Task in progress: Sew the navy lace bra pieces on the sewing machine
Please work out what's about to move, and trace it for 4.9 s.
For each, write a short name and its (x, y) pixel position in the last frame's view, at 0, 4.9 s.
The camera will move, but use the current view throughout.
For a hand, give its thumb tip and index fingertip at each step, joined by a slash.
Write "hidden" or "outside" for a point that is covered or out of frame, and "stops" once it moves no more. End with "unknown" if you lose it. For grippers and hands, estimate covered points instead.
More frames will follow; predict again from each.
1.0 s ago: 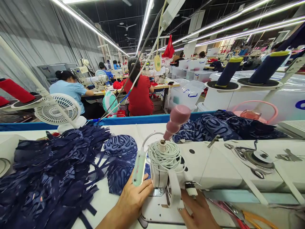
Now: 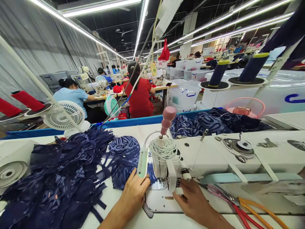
navy lace bra piece: (128, 172) (109, 208)
right hand: (178, 188)/(176, 195) (131, 225)/outside

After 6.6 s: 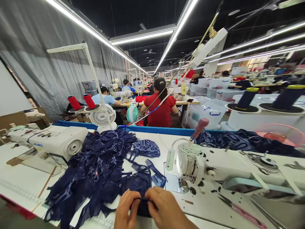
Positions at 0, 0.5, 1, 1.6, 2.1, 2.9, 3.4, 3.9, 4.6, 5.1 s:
navy lace bra piece: (141, 190) (159, 207) (156, 197) (153, 192) (154, 190) (155, 187) (159, 192) (157, 182) stops
left hand: (138, 198)/(139, 198) (154, 189)/(159, 196) (180, 208)/(180, 201) (181, 210)/(180, 199) (182, 206)/(183, 194) (184, 202)/(184, 192) (186, 213)/(183, 202) (167, 195)/(176, 199) (177, 191)/(180, 194) (181, 195)/(185, 196)
right hand: (150, 205)/(144, 201) (166, 212)/(161, 198) (187, 210)/(182, 213) (197, 203)/(186, 198) (198, 200)/(186, 192) (197, 204)/(190, 206) (199, 214)/(190, 211) (216, 226)/(200, 221) (195, 213)/(189, 211) (196, 205)/(193, 213)

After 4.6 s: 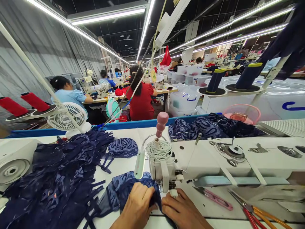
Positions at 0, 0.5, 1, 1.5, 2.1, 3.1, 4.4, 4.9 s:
navy lace bra piece: (129, 190) (129, 190) (131, 186) (131, 184) (130, 183) (132, 180) (134, 176) (134, 176)
left hand: (150, 195)/(154, 196) (154, 200)/(159, 197) (150, 193)/(157, 191) (149, 196)/(159, 194) (155, 198)/(160, 193) (151, 196)/(156, 193) (151, 190)/(157, 190) (149, 190)/(156, 190)
right hand: (169, 213)/(164, 213) (169, 206)/(167, 215) (167, 207)/(160, 203) (164, 210)/(159, 208) (163, 206)/(161, 208) (165, 209)/(160, 210) (162, 208)/(155, 200) (164, 211)/(157, 203)

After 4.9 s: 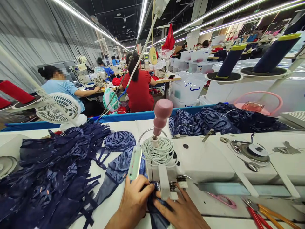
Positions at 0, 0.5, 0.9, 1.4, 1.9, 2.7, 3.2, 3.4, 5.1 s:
left hand: (146, 188)/(154, 187) (150, 188)/(156, 190) (151, 195)/(157, 186) (155, 202)/(159, 196) (150, 192)/(157, 189) (152, 198)/(158, 193) (146, 204)/(155, 197) (146, 200)/(155, 194) unknown
right hand: (161, 210)/(155, 202) (161, 209)/(154, 201) (172, 214)/(156, 200) (164, 212)/(158, 206) (163, 210)/(157, 203) (166, 209)/(160, 209) (165, 207)/(156, 195) (166, 201)/(156, 190) unknown

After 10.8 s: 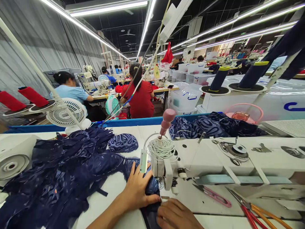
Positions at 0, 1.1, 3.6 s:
navy lace bra piece: (143, 183) (143, 177) hidden
left hand: (160, 198)/(156, 172) (148, 191)/(157, 183) unknown

